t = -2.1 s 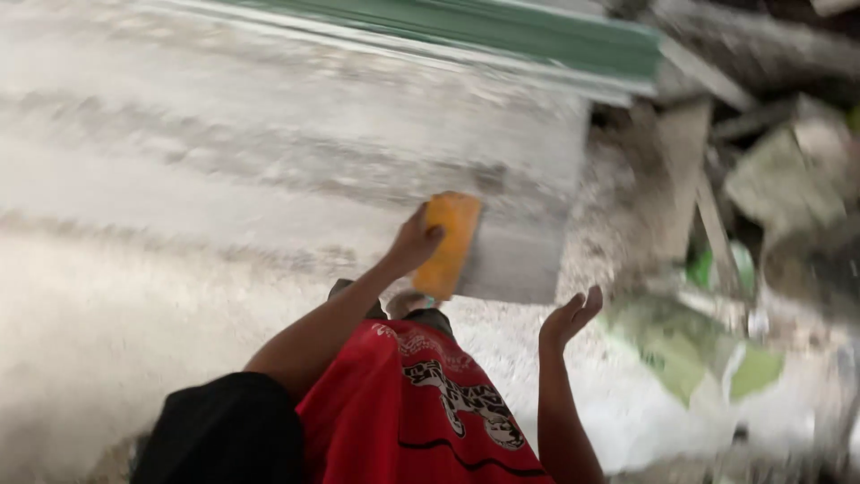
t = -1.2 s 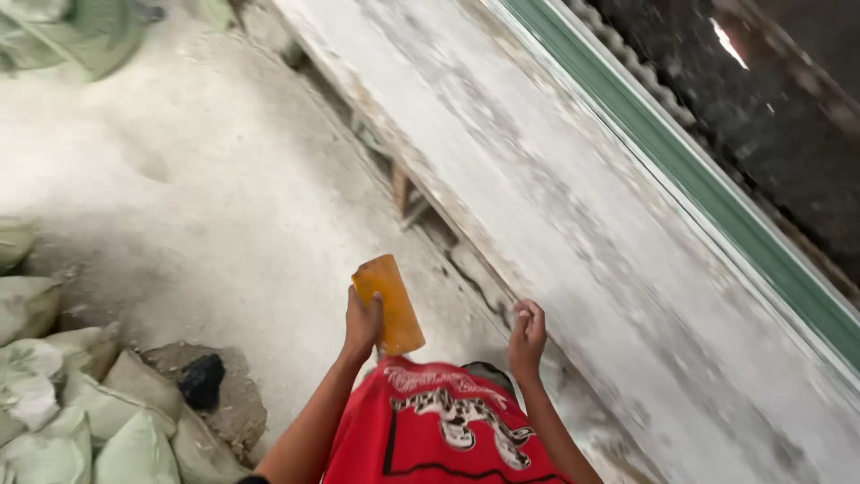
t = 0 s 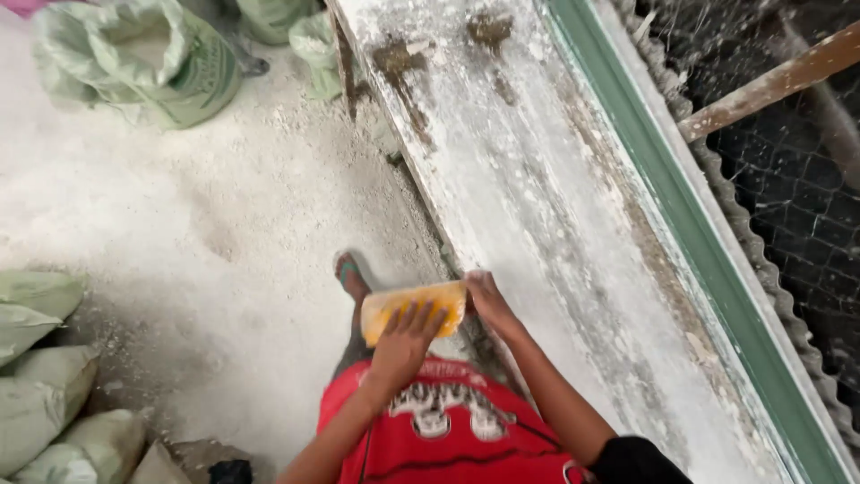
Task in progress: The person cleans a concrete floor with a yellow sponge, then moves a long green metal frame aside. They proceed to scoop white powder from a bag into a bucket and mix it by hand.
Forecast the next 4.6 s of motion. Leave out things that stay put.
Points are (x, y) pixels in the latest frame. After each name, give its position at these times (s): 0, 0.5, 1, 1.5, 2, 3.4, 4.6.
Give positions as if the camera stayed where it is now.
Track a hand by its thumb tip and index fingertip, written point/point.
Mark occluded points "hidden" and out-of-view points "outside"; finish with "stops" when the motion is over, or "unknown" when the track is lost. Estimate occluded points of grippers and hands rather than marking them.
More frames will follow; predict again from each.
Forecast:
orange plastic scraper: (414, 311) (430, 168) (441, 84) (450, 88) (429, 41) outside outside
left hand: (421, 335)/(445, 310) (438, 184)/(459, 169) (458, 91)/(463, 85) (466, 89)/(467, 84) (443, 41)/(445, 39) outside outside
right hand: (469, 277)/(468, 276) (475, 168)/(479, 178) (497, 129)/(489, 128) (489, 135)/(481, 134) (488, 126)/(482, 128) (470, 75)/(479, 69) (468, 75)/(476, 73)

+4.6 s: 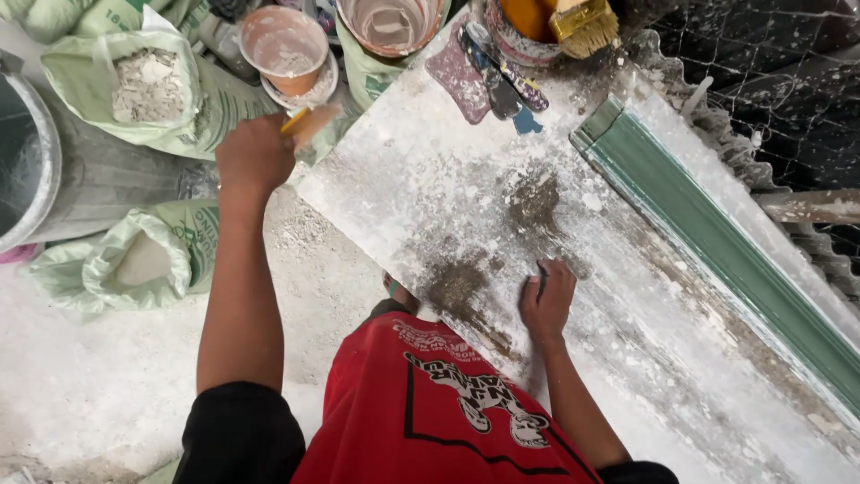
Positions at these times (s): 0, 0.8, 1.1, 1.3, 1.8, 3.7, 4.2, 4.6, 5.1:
orange plastic scraper: (308, 125) (413, 114) (421, 145) (442, 117) (464, 94) hidden (471, 110) stops
long dark green mold: (726, 262) (726, 262) (726, 262) (726, 262) (726, 262) (687, 438) (645, 459) (605, 430) (650, 462)
left hand: (290, 141)/(290, 131) (399, 130)/(421, 116) (387, 170)/(410, 157) (409, 136)/(429, 129) (445, 121)/(446, 118) unknown
right hand: (534, 277)/(538, 264) (536, 275)/(538, 261) (532, 276)/(536, 263) (534, 276)/(537, 261) (532, 278)/(539, 262) (647, 436)/(635, 416) (588, 432)/(575, 421) (631, 468)/(622, 455) (632, 467)/(644, 481)

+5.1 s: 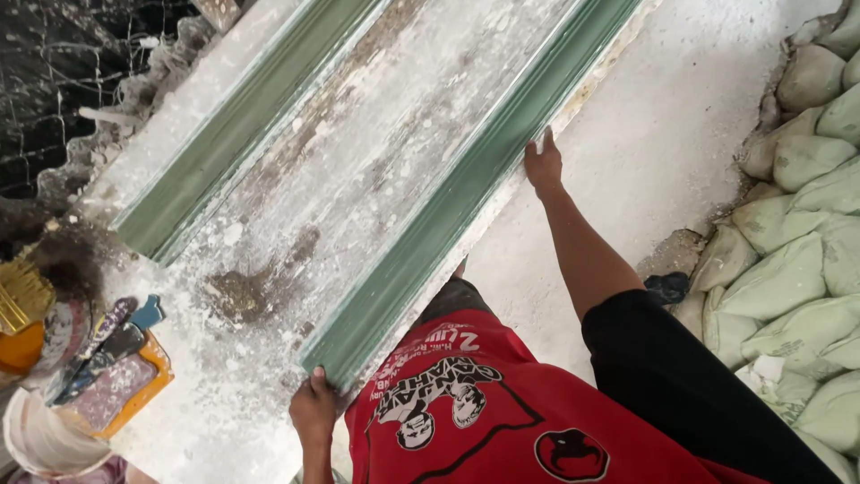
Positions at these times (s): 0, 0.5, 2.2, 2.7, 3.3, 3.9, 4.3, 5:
long dark green mold: (484, 181) (487, 167) (517, 146) stops
long olive green mold: (249, 121) (249, 121) (412, 124) (419, 128) (385, 114) (390, 98) (430, 67) (413, 75)
right hand: (530, 144)/(547, 127) (531, 144)/(546, 131) (472, 62)/(462, 77) (405, 185)/(416, 197) (453, 58)/(450, 76) (442, 100)/(447, 98) (449, 84)/(460, 97) (390, 134)/(402, 141)

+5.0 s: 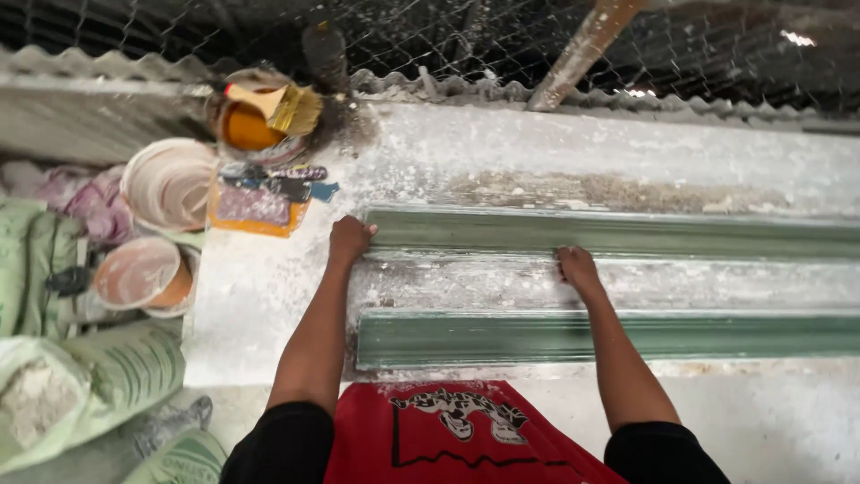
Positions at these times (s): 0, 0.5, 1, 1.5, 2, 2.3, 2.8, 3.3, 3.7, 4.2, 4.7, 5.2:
long olive green mold: (605, 235) (563, 231) stops
large plaster-coated orange bucket: (171, 186) (171, 186) (171, 186) (171, 186) (189, 183) (189, 195) (93, 263) (198, 289) (189, 288) stops
white plastic scoop: hidden hidden (196, 197) (196, 197) (196, 197) (196, 197) (196, 197) (292, 281) (250, 268) (254, 267) (232, 275) (228, 277)
left hand: (373, 228)/(359, 235) (308, 274)/(313, 289) (211, 306)/(224, 312) (186, 293)/(174, 290) (196, 227)/(197, 236) (189, 234)/(177, 247) (41, 340)/(43, 329) (126, 363)/(112, 343) (123, 299)/(101, 266) (147, 262)/(155, 264) (142, 275)/(138, 242) (161, 263)/(142, 254)
right hand: (558, 250)/(556, 261) (493, 276)/(490, 286) (369, 280)/(366, 278) (231, 252)/(221, 225) (236, 254)/(227, 228) (240, 259)/(231, 232) (176, 196)/(161, 189) (263, 302)/(242, 268) (157, 302)/(142, 255) (183, 257)/(201, 261) (148, 262)/(182, 235) (197, 265)/(203, 249)

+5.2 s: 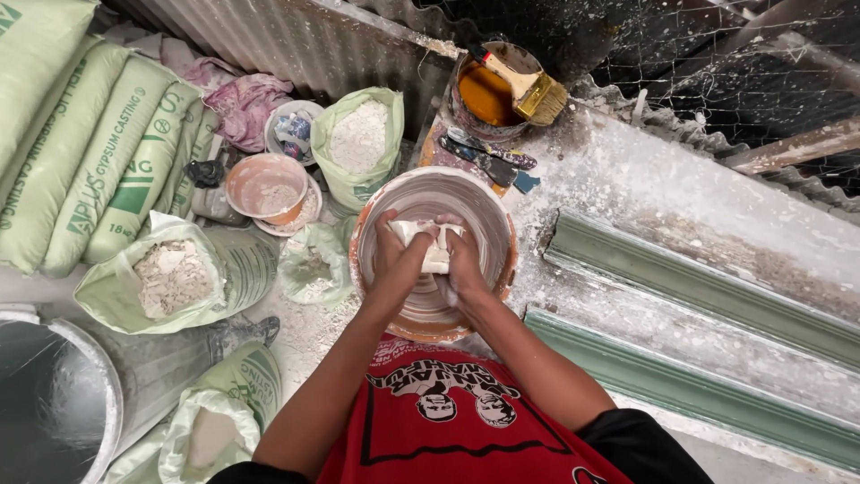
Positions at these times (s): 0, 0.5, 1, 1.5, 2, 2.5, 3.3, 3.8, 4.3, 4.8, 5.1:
white plastic scoop: (427, 245) (425, 240) (438, 238) (441, 238) (441, 238) (441, 238) (424, 224) (426, 228) (422, 225) (429, 225) (422, 221)
putty knife with purple patterned handle: (497, 152) (497, 152) (497, 152) (486, 148) (525, 155) (389, 231) (403, 261) (385, 265) (407, 282) (399, 273) (377, 273)
left hand: (440, 230)/(398, 208) (446, 252)/(407, 219) (447, 264)/(436, 211) (411, 247)/(425, 222) (412, 246)/(417, 228) (407, 250)/(411, 236) (398, 298)/(392, 268) (401, 303)/(383, 277) (408, 325)/(398, 295) (409, 323)/(391, 287) (400, 320)/(375, 281)
right hand: (438, 234)/(440, 218) (449, 237)/(438, 249) (454, 268)/(454, 221) (511, 161)/(518, 143) (539, 183)/(548, 167) (432, 283)/(427, 268) (430, 253)/(448, 198) (426, 254)/(441, 211) stops

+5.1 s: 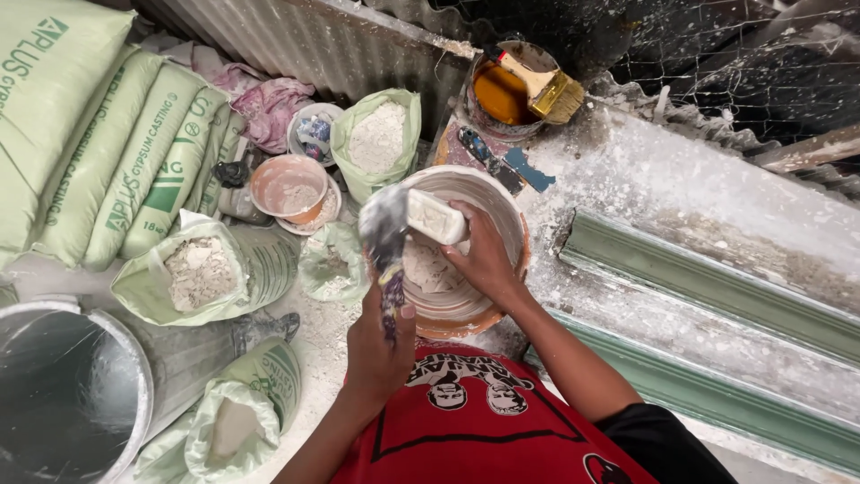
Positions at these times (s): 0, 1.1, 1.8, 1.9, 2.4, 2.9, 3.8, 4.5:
white plastic scoop: (434, 216) (431, 219) (437, 212) (438, 211) (443, 213) (450, 223) (444, 231) (429, 230)
putty knife with purple patterned handle: (388, 266) (417, 275) (400, 257) (364, 241) (400, 260) (369, 223) (352, 260) (371, 297)
left hand: (411, 312)/(387, 274) (423, 318)/(412, 295) (414, 294)/(405, 275) (394, 281)/(384, 261) (413, 298)/(409, 302) (385, 262)/(390, 257) (351, 284)/(378, 287) (395, 322)/(381, 317)
right hand: (444, 252)/(453, 206) (440, 249)/(449, 204) (444, 239)/(456, 203) (447, 239)/(463, 203) (441, 235)/(466, 191) (472, 206)/(455, 219) (470, 211)/(455, 205) (432, 259)/(452, 189)

